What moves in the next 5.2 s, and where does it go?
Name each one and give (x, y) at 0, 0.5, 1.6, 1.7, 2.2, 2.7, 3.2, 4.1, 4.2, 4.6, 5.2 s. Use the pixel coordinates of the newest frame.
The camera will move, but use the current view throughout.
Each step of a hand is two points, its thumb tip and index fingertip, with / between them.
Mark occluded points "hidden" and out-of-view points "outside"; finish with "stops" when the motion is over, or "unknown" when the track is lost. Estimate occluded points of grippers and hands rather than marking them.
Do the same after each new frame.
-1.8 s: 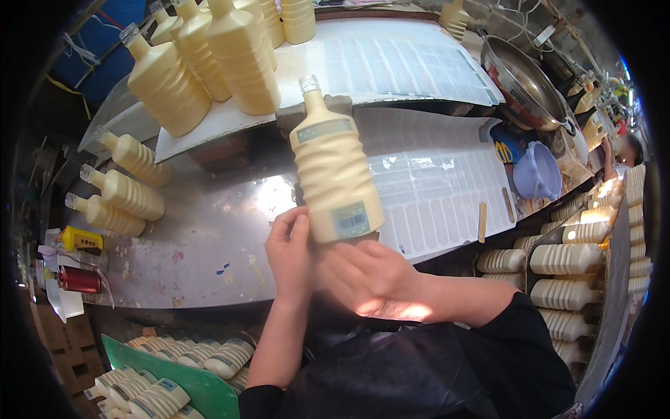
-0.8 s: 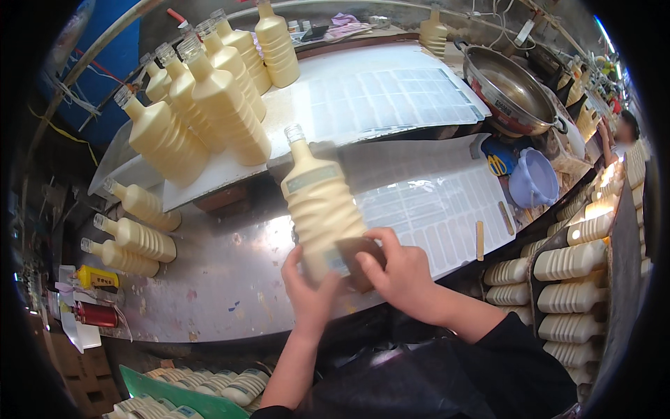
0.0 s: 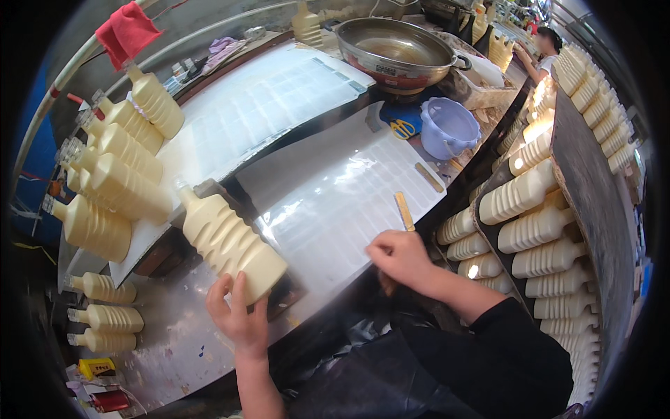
brown scraper card: (387, 282) (417, 271) (266, 237) (265, 237) (261, 242) (259, 241) (262, 241) (272, 238) (271, 231) (268, 239) (270, 240)
gold label strip: (404, 211) (393, 233) (209, 224) (210, 223) (212, 227) stops
left hand: (259, 294)/(241, 275) (302, 294)/(289, 280) (195, 239)/(198, 248) (197, 239)/(197, 245) (194, 231)/(199, 225) (198, 233)/(200, 227) (202, 231)/(200, 226) (207, 231)/(194, 226) stops
right hand: (375, 249)/(374, 250) (397, 241)/(394, 238) (227, 208)/(236, 211) (225, 208)/(236, 211) (225, 212)/(235, 213) (225, 212)/(235, 213) (227, 212)/(238, 212) (229, 209)/(227, 207) (227, 207)/(226, 206) (226, 211)/(227, 206) (227, 213)/(229, 207)

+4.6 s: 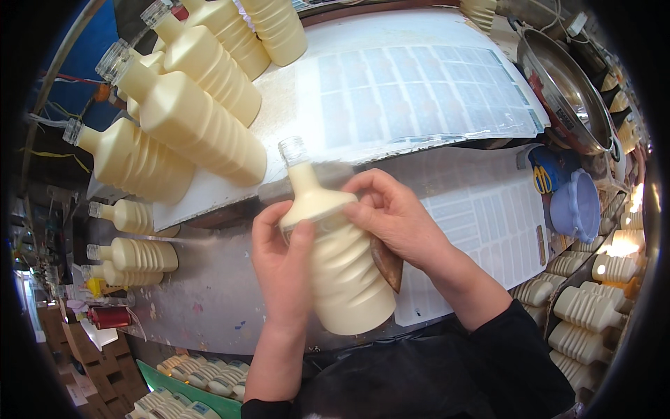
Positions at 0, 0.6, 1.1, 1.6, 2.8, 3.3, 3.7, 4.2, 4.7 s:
brown scraper card: (387, 264) (389, 265) (392, 263) (390, 264) (397, 229) (382, 196) (382, 257) (386, 257) (369, 258)
left hand: (306, 223)/(290, 205) (305, 224)/(291, 205) (306, 224)/(291, 205) (305, 224)/(291, 205) (310, 219)/(294, 201) (288, 221)/(286, 201) (259, 239)/(290, 203) (295, 215)/(301, 203) (295, 218)/(293, 204)
right hand: (345, 207)/(345, 195) (345, 208)/(346, 195) (351, 202)/(346, 194) (344, 207)/(345, 195) (383, 176)/(366, 169) (386, 182)/(385, 166) (346, 206)/(351, 198) (345, 208)/(351, 195) (327, 218)/(349, 193)

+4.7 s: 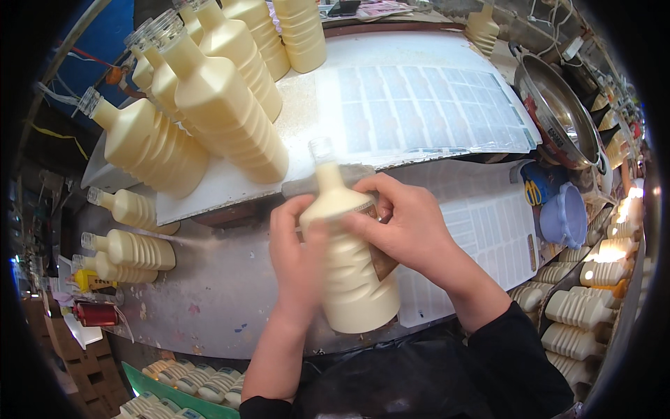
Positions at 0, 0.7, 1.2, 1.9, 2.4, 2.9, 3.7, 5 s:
brown scraper card: (383, 257) (379, 260) (380, 261) (396, 257) (414, 266) (404, 287) (405, 252) (393, 257)
gold label strip: (339, 222) (338, 220) (338, 223) (342, 222) (362, 219) (343, 222) (334, 223) (333, 223)
left hand: (314, 217)/(310, 204) (318, 216)/(314, 207) (312, 220)/(310, 207) (340, 251)/(309, 210) (367, 255)/(310, 213) (336, 257)/(302, 214) (288, 227)/(299, 207) (313, 217)/(310, 204)
right hand: (347, 217)/(364, 196) (342, 219)/(365, 195) (344, 218)/(363, 197) (365, 209)/(371, 192) (382, 233)/(369, 226) (374, 241)/(366, 229) (367, 202)/(352, 214) (350, 203)/(353, 226)

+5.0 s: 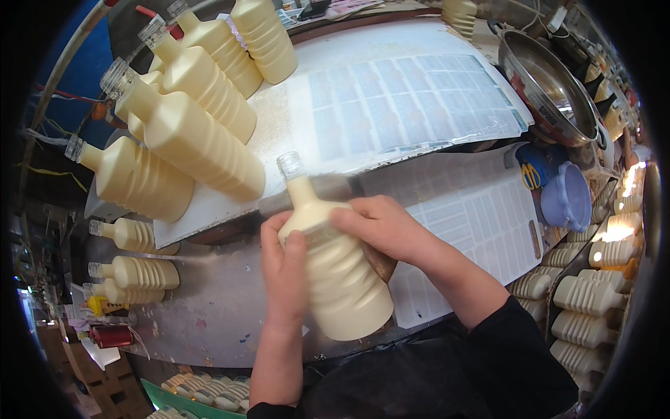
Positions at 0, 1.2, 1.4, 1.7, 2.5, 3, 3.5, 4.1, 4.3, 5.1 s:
cream ribbed bottle: (334, 267) (337, 267) (339, 267) (338, 267) (342, 266) (342, 265) (339, 266) (340, 265) (339, 268) (349, 265)
brown scraper card: (381, 262) (388, 265) (389, 264) (390, 265) (391, 261) (389, 260) (325, 233) (332, 228) hidden hidden
gold label strip: (317, 233) (326, 234) (326, 233) (326, 233) (331, 231) (330, 231) (317, 231) (323, 229) (327, 228) (343, 224)
left hand: (295, 229)/(295, 215) (290, 231)/(298, 219) (292, 231)/(297, 218) (288, 232)/(298, 217) (288, 232)/(298, 221) (292, 225)/(301, 220) (285, 226)/(299, 218) (290, 234)/(295, 219) (280, 238)/(296, 220) (278, 238)/(304, 217)
right hand: (330, 212)/(340, 233) (343, 221)/(342, 211) (345, 220)/(343, 211) (345, 221)/(344, 212) (345, 220)/(345, 213) (345, 216)/(343, 210) (333, 233)/(332, 205) (362, 239)/(346, 227) (343, 273)/(321, 258) (324, 271)/(306, 264)

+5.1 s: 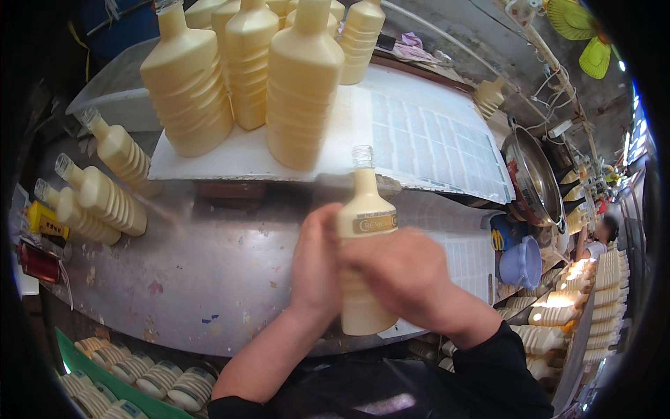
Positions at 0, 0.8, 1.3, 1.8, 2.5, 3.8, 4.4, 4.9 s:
cream ribbed bottle: (368, 260) (361, 261) (357, 261) (360, 266) (359, 261) (350, 259) (353, 260) (357, 262)
brown scraper card: hidden (386, 192) (375, 184) (351, 174) (392, 193) (396, 185) (398, 192) (365, 171)
gold label strip: (375, 222) (358, 224) (349, 224) (352, 224) (356, 223) (346, 222) stops
left hand: (308, 216)/(334, 206) (341, 214)/(335, 208) (325, 211)/(333, 206) (319, 209)/(339, 203) (340, 216)/(334, 206) (355, 280)/(306, 215) (364, 278)/(319, 226) (383, 273)/(343, 225)
right hand: (369, 254)/(358, 242) (395, 185)/(397, 163) (383, 182)/(387, 157) (360, 188)/(361, 161) (399, 188)/(402, 163) (402, 185)/(408, 163) (407, 185)/(407, 164) (373, 183)/(376, 154)

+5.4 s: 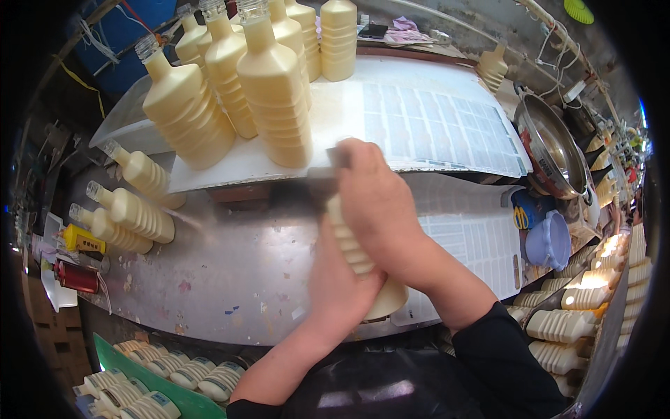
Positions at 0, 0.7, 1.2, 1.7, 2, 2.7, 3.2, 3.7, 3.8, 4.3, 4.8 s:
cream ribbed bottle: (356, 252) (359, 247) (352, 246) (359, 233) (360, 243) (354, 247) (353, 248) (352, 252) (356, 252) (378, 246) (377, 251)
brown scraper card: (337, 160) (386, 174) (389, 186) (391, 200) (393, 209) (397, 241) (401, 251) (398, 272) (400, 272) (415, 248) (417, 263)
gold label strip: (347, 212) (352, 211) (352, 209) (355, 206) (351, 208) (346, 208) (344, 209) (340, 215) (343, 216) (385, 218) (383, 226)
left hand: (383, 258)/(333, 211) (369, 269)/(320, 206) (375, 259)/(311, 209) (374, 256)/(333, 211) (372, 264)/(334, 205) (365, 264)/(309, 210) (356, 265)/(320, 217) (349, 272)/(324, 221) (356, 273)/(326, 220) (402, 272)/(346, 214) (398, 278)/(332, 220)
right hand: (349, 178)/(347, 147) (392, 172)/(395, 151) (376, 240)/(365, 224) (320, 257)/(319, 245) (398, 198)/(401, 184) (375, 192)/(368, 196) (384, 203)/(365, 190) (382, 223)/(366, 192) (384, 223)/(368, 192) (422, 193)/(381, 195) (411, 219)/(383, 197)

